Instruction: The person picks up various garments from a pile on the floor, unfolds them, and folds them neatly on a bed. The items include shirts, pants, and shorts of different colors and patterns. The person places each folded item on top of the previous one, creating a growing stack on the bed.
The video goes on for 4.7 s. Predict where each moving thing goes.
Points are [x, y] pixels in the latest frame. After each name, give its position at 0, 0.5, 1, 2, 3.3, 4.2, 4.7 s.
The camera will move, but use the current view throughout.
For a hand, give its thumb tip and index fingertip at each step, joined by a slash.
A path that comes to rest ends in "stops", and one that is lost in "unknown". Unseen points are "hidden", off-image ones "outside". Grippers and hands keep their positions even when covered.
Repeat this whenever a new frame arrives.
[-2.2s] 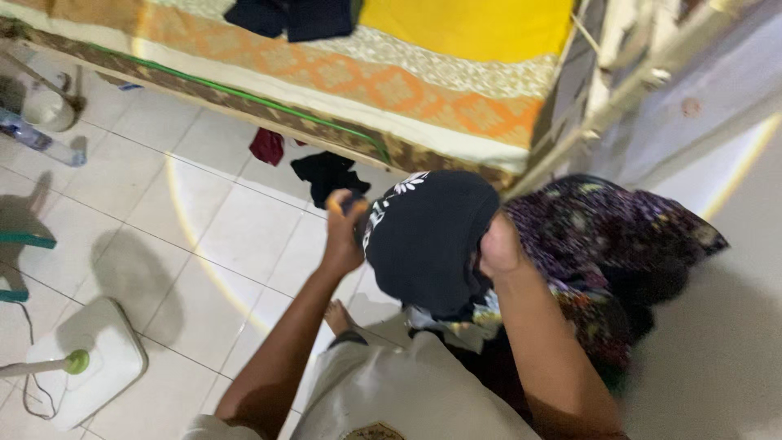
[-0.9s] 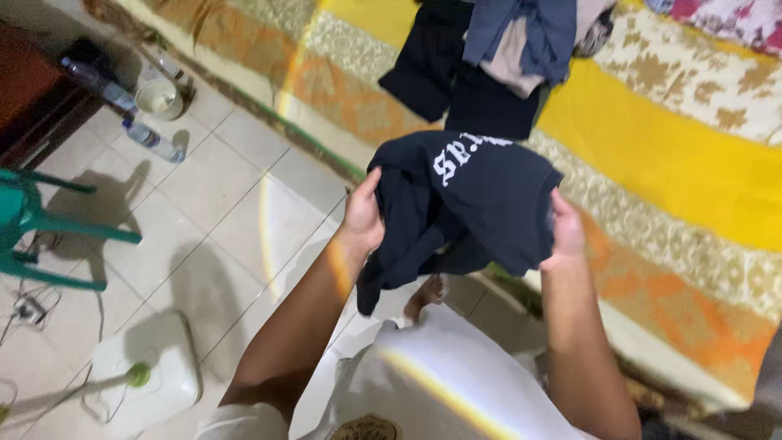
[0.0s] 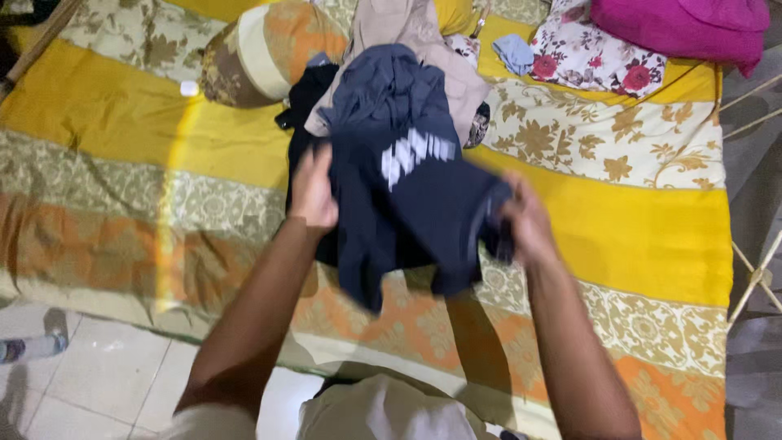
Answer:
black T-shirt with white gothic lettering: [406, 198] [377, 90] [389, 92] stops
left hand: [328, 151]/[337, 137] [384, 155]/[384, 113] [385, 156]/[383, 123] [509, 387]/[518, 364] outside outside outside
right hand: [503, 212]/[501, 177] [391, 158]/[396, 115] [394, 167]/[395, 133] outside outside outside outside

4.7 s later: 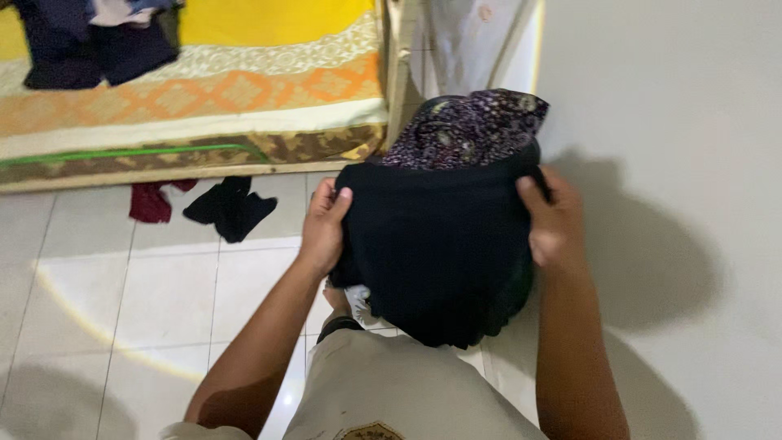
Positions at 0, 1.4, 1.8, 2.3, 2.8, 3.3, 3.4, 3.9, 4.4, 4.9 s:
plain black garment: [437, 251] outside outside outside outside outside outside outside outside outside
left hand: [352, 190]/[354, 183] outside outside [39, 53]/outside outside outside outside outside [111, 16]/[111, 1] [149, 33]/[159, 23]
right hand: [522, 178]/[516, 168] [129, 108]/[118, 68] [50, 105]/[48, 71] [108, 34]/[98, 13] outside outside outside outside [144, 35]/[150, 24] [181, 51]/[199, 43]

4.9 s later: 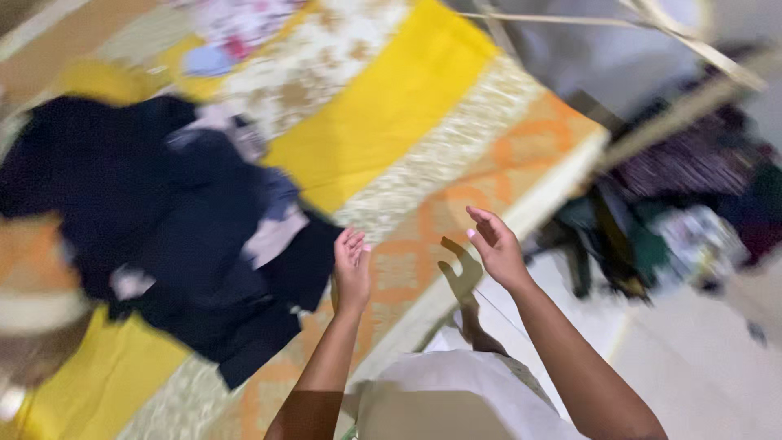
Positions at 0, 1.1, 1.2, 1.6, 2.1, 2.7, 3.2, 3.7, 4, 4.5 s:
light grey T-shirt with white print: [699, 242] [699, 242] [699, 242] [702, 208] outside outside outside outside outside outside
left hand: [367, 247]/[354, 229] [710, 264]/[696, 243] [721, 250]/[702, 234] [716, 191]/[689, 202] outside outside outside outside outside outside
right hand: [469, 233]/[470, 211] outside outside outside outside outside outside outside outside [688, 415]/[638, 377]

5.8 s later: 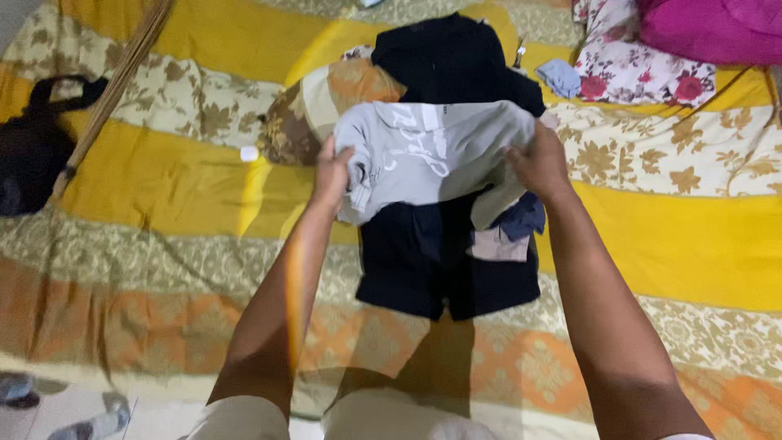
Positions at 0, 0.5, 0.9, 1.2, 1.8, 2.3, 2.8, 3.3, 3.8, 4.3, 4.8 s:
left hand: [356, 149]/[347, 127] [417, 189]/[408, 159] [409, 226]/[404, 195] [401, 303]/[397, 276] [559, 413]/[566, 383] outside outside outside outside outside outside
right hand: [507, 154]/[518, 124] [433, 195]/[439, 156] [440, 233]/[442, 201] [469, 311]/[480, 283] outside outside outside outside outside outside outside

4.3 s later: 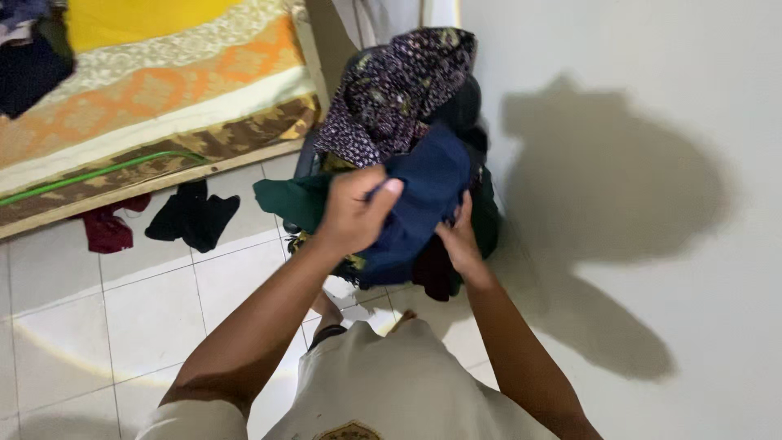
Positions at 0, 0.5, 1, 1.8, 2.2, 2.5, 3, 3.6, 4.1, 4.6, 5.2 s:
navy blue sports shorts: [413, 202] [336, 270] [345, 281] [32, 292] outside outside outside outside outside outside outside
left hand: [397, 188]/[377, 199] [232, 275]/[253, 227] [259, 360]/[268, 346] outside outside outside outside outside outside outside outside/[6, 137]
right hand: [433, 213]/[456, 184] [366, 232]/[339, 259] [330, 246]/[309, 252] [91, 196]/[87, 190] outside outside outside outside outside outside [57, 155]/[91, 147]

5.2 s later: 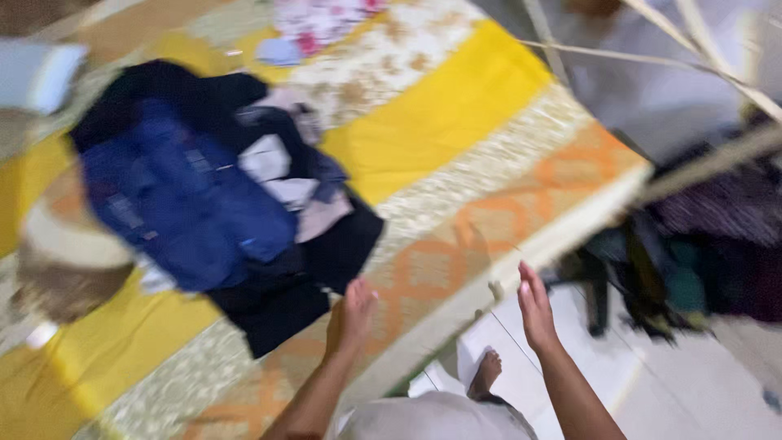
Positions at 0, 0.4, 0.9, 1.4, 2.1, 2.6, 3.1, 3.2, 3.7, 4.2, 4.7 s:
dark purple floral batik garment: [727, 202] [727, 202] [727, 202] [727, 202] [760, 155] outside outside outside outside outside outside
left hand: [375, 294]/[367, 280] [531, 273]/[523, 256] [713, 339]/[704, 317] [762, 303]/[742, 283] [732, 176]/[707, 184] outside outside outside outside outside outside
right hand: [525, 285]/[524, 267] [695, 359]/[699, 337] outside outside outside outside outside outside outside outside outside/[694, 432]

